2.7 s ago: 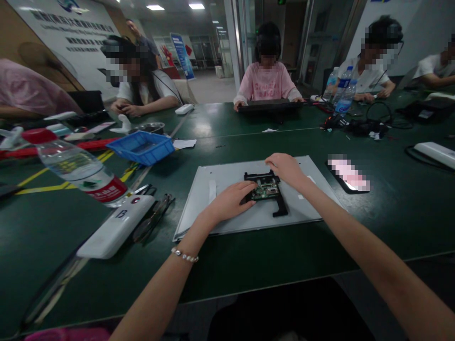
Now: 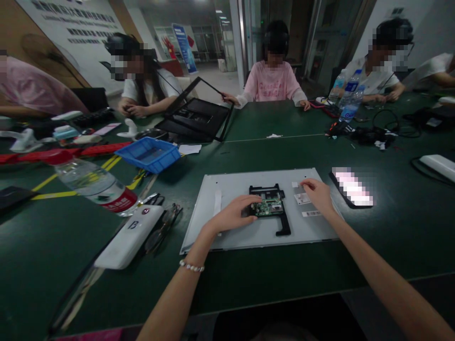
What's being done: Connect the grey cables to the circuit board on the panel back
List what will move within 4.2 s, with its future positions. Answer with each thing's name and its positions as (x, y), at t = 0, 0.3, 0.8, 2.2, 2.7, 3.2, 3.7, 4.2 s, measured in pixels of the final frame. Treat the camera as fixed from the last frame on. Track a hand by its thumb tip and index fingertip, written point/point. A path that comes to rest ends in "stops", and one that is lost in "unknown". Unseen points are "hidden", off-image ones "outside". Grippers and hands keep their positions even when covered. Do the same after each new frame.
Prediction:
small white tape piece: (295, 185) (294, 186) (294, 182) (255, 186) stops
right hand: (305, 185)/(300, 184) (295, 191)/(291, 185) (297, 185)/(293, 185) (258, 188)/(259, 191) (301, 188)/(298, 182) (307, 193)/(303, 189) (310, 197)/(305, 193) (307, 195)/(304, 194)

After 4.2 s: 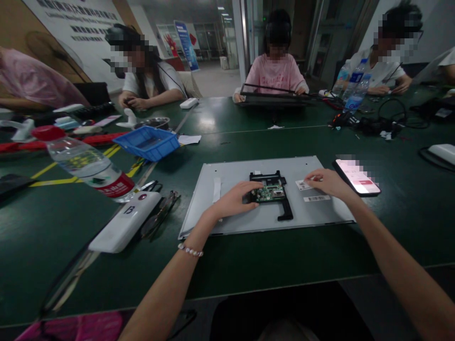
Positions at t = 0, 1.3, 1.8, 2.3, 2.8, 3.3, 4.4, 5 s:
long white tape strip: (217, 189) (217, 189) (217, 189) (217, 189) (217, 189) (217, 189) (226, 183) (232, 197)
small white tape piece: (307, 181) (288, 189) (289, 190) (289, 192) (289, 190) (290, 190) (291, 191) (290, 195)
left hand: (256, 205)/(265, 187) (280, 205)/(290, 190) (281, 204)/(289, 194) (281, 205)/(290, 194) (281, 205)/(290, 195) (283, 204)/(291, 190) (219, 174)/(220, 172) (227, 181)/(227, 179)
right hand: (309, 182)/(305, 182) (290, 189)/(287, 189) (291, 192)/(287, 192) (292, 194)/(288, 192) (291, 193)/(289, 191) (292, 190)/(290, 191) (294, 185)/(289, 187) (292, 182)/(285, 174)

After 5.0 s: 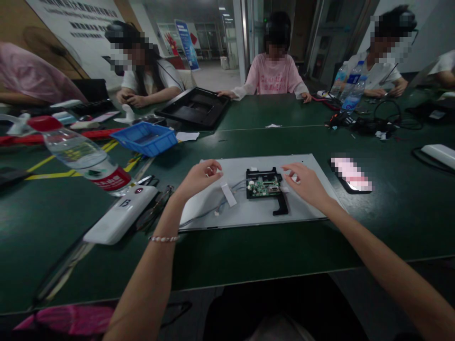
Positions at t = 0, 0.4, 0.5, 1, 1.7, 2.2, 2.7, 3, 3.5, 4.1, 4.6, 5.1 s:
long white tape strip: (227, 192) (228, 197) (228, 197) (229, 197) (229, 198) (230, 198) (229, 197) (227, 194) (225, 192) (227, 197) (221, 191) (211, 177)
small white tape piece: (284, 189) (284, 189) (284, 189) (284, 189) (284, 189) (284, 189) (284, 189) (284, 189) (284, 189) (280, 183) (282, 189) (292, 184)
left hand: (223, 177)/(223, 174) (227, 197)/(232, 190) (227, 199)/(233, 190) (227, 196)/(229, 187) (227, 194)/(228, 188) (227, 194)/(229, 188) (227, 193)/(229, 188) (226, 184)/(227, 177) (219, 180)/(221, 181) (224, 182)/(224, 184) (217, 180)/(221, 182) (211, 177)/(217, 175)
right hand: (286, 178)/(280, 171) (237, 218)/(230, 209) (233, 220)/(230, 210) (232, 226)/(232, 212) (232, 223)/(234, 217) (235, 221)/(235, 219) (236, 218)/(235, 217) (236, 218)/(233, 217) (235, 219)/(230, 217) (275, 181)/(270, 181) (284, 193)/(279, 186) (295, 184)/(292, 184)

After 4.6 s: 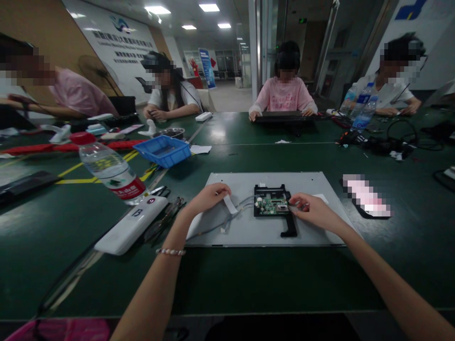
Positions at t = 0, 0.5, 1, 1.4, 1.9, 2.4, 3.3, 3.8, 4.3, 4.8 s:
long white tape strip: (230, 205) (222, 190) (211, 196) stops
small white tape piece: (262, 186) (262, 186) (261, 184) (262, 184) (258, 180) (254, 175) stops
small white tape piece: (293, 207) (303, 202) (315, 197) (313, 196) (312, 195) (309, 195) hidden hidden hidden hidden
green circuit board in black bracket: (272, 205) (272, 205) (272, 205) (272, 205) (272, 205) (272, 205) (266, 204) (267, 204) (264, 200) (265, 199)
left hand: (228, 193)/(231, 196) (222, 190)/(228, 188) (264, 186)/(264, 180) (263, 183)/(266, 185) (256, 173)/(259, 177) (255, 180)/(254, 173) (258, 191)/(262, 188) (251, 190)/(260, 188) stops
right hand: (295, 212)/(290, 204) (307, 203)/(303, 202) (316, 197)/(312, 194) (315, 197)/(310, 196) (313, 195)/(308, 195) (312, 195)/(306, 194) (272, 190)/(267, 183) stops

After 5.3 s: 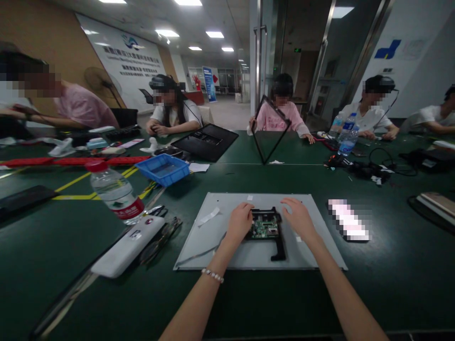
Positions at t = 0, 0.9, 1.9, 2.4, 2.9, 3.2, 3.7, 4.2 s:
small white tape piece: (250, 198) (250, 198) (250, 198) (254, 198) (259, 200) (256, 206) stops
right hand: (285, 209)/(280, 203) (304, 221)/(298, 216) (305, 212)/(302, 210) (255, 201)/(254, 197) (260, 200)/(261, 203) (259, 207)/(260, 210) (261, 208)/(261, 210) (258, 209)/(257, 210)

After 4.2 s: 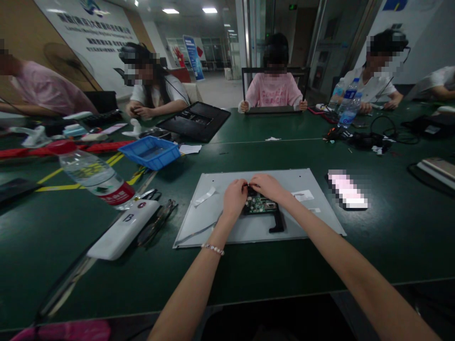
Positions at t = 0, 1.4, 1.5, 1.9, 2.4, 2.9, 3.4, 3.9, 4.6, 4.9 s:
small white tape piece: (249, 184) (264, 177) (263, 178) (253, 182) stops
small white tape piece: hidden hidden hidden hidden hidden hidden (301, 194) (286, 202) stops
left hand: (245, 187)/(249, 187) (253, 205)/(251, 180) (253, 211)/(251, 182) (254, 214)/(250, 181) (255, 213)/(251, 182) (252, 201)/(253, 182) (272, 222)/(277, 204) (271, 216)/(278, 204) (270, 217)/(281, 207) (270, 217)/(282, 206)
right hand: (252, 187)/(251, 188) (266, 180)/(265, 180) (266, 179)/(265, 180) (258, 181)/(257, 183) (256, 186)/(255, 190) (286, 182)/(281, 180) (304, 199)/(299, 195) (289, 202)/(285, 199) (283, 205)/(279, 200) (284, 204)/(282, 204)

